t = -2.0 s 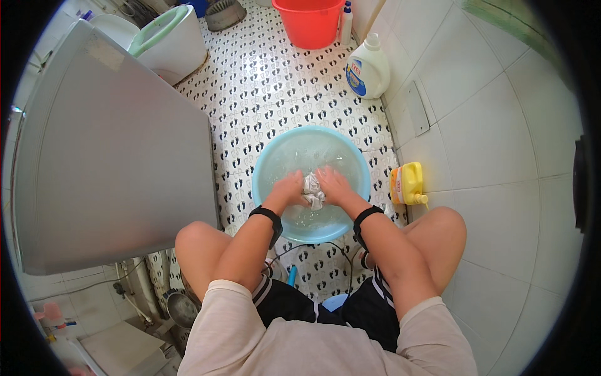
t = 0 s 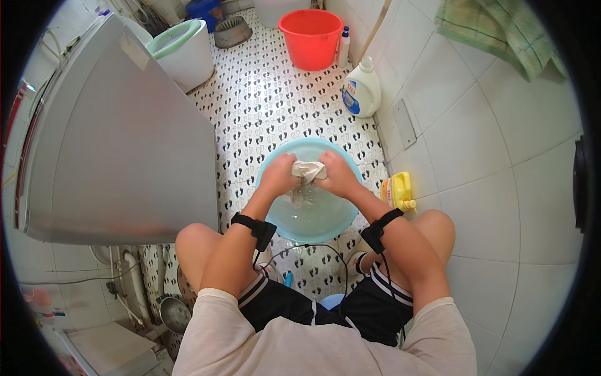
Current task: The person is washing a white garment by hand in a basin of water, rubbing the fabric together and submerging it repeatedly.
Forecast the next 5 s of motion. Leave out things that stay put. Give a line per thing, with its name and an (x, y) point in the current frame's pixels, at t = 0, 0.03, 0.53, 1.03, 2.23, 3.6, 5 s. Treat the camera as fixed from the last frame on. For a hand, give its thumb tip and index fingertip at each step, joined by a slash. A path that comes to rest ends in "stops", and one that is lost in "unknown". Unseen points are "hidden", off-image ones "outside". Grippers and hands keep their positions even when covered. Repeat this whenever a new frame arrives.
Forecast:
white garment: (308, 175) (309, 178) (310, 195) (310, 201) (307, 200) (307, 164) (307, 189)
left hand: (299, 179)/(293, 166) (300, 181)/(294, 168) (301, 210)/(301, 179) (303, 214)/(304, 184) (303, 215)/(292, 195) (272, 144)/(274, 137) (295, 206)/(298, 168)
right hand: (315, 178)/(321, 167) (315, 181)/(321, 170) (321, 207)/(316, 175) (316, 208)/(307, 178) (320, 213)/(318, 183) (327, 137)/(334, 132) (320, 212)/(313, 170)

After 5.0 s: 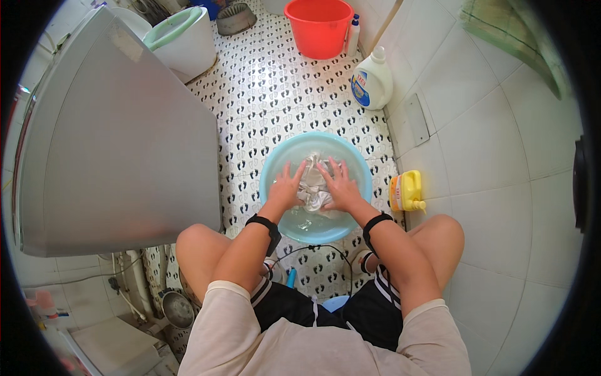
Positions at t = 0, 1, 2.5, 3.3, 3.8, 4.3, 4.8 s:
white garment: (314, 185) (312, 193) (312, 173) (316, 159) (313, 189) (314, 199) (314, 198)
left hand: (301, 202)/(305, 162) (307, 197)/(305, 189) (302, 164)/(295, 151) (298, 146)/(295, 142) (297, 189)/(297, 174) (301, 209)/(303, 171) (305, 198)/(305, 178)
right hand: (327, 209)/(320, 165) (314, 194)/(315, 187) (333, 153)/(338, 146) (342, 139)/(351, 129) (320, 192)/(326, 165) (327, 215)/(312, 176) (323, 194)/(318, 181)

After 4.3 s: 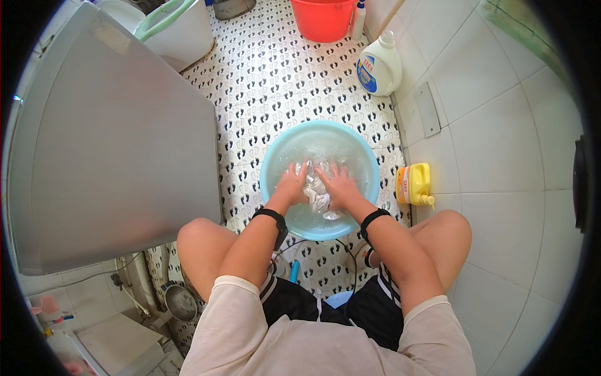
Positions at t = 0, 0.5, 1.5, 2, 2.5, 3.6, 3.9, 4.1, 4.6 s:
white garment: (317, 191) (318, 189) (315, 186) (317, 175) (321, 167) (319, 159) (319, 172) (317, 171) (318, 180)
left hand: (304, 201)/(306, 161) (308, 189)/(308, 168) (311, 189)/(293, 171) (311, 155)/(303, 154) (314, 168)/(308, 148) (306, 158)/(303, 145) (303, 181)/(302, 144) (303, 191)/(305, 148) (310, 197)/(312, 155)
right hand: (331, 207)/(316, 167) (327, 185)/(322, 171) (335, 193)/(332, 171) (319, 175)/(327, 162) (337, 154)/(340, 150) (332, 155)/(341, 145) (327, 180)/(334, 154) (324, 191)/(326, 146) (323, 192)/(316, 150)

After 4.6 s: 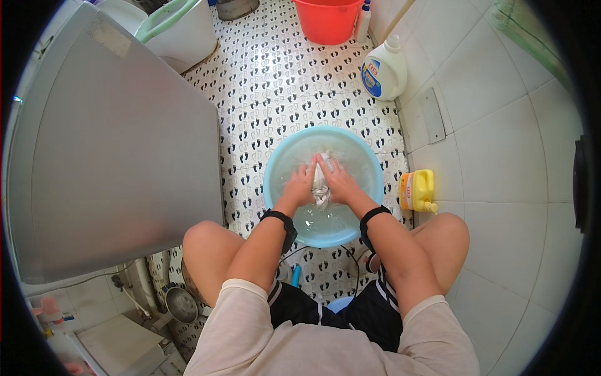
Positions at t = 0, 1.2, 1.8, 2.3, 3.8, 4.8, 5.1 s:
white garment: (320, 185) (317, 193) (319, 180) (319, 165) (320, 189) (317, 192) (316, 185)
left hand: (313, 202)/(315, 159) (312, 206)/(310, 181) (308, 184)/(298, 169) (306, 155)/(303, 138) (312, 206)/(310, 161) (312, 196)/(310, 195) (320, 190)/(310, 187)
right hand: (325, 197)/(319, 154) (326, 198)/(322, 181) (328, 181)/(336, 165) (333, 155)/(343, 138) (327, 206)/(326, 161) (322, 190)/(323, 190) (321, 188)/(321, 179)

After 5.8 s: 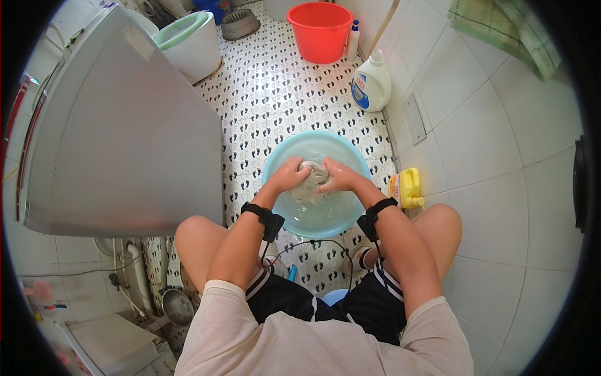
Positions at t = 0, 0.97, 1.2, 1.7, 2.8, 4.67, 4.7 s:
white garment: (311, 180) (317, 165) (315, 155) (320, 143) (314, 184) (312, 175) (313, 175)
left hand: (310, 168)/(305, 165) (296, 156)/(289, 150) (293, 134)/(293, 130) (299, 131)/(301, 126) (302, 193)/(310, 158) (311, 193)/(305, 164) (311, 191)/(305, 162)
right hand: (319, 193)/(325, 169) (332, 133)/(337, 123) (337, 123)/(346, 119) (334, 123)/(344, 120) (325, 196)/(314, 157) (320, 193)/(319, 160) (320, 192)/(320, 160)

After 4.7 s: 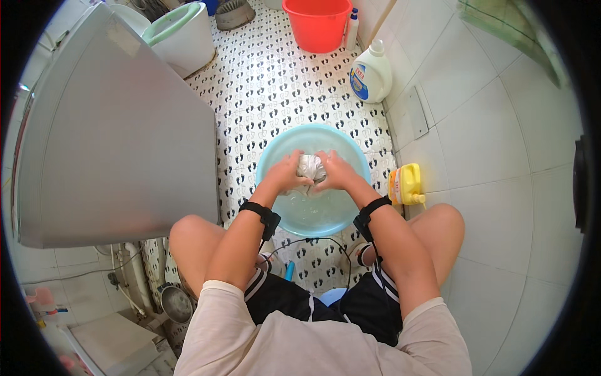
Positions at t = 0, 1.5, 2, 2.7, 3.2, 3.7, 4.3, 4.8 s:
white garment: (311, 169) (315, 169) (316, 178) (313, 184) (309, 189) (310, 183) (312, 163) (313, 156)
left hand: (308, 186)/(302, 156) (305, 175)/(303, 159) (306, 198)/(306, 161) (309, 191)/(307, 169) (305, 189)/(305, 187) (305, 191)/(301, 172) (304, 164)/(297, 152) (305, 135)/(300, 126)
right hand: (317, 187)/(317, 154) (321, 180)/(326, 161) (323, 196)/(322, 163) (320, 185)/(316, 167) (314, 189)/(312, 187) (313, 192)/(313, 168) (316, 171)/(324, 147) (327, 133)/(333, 122)

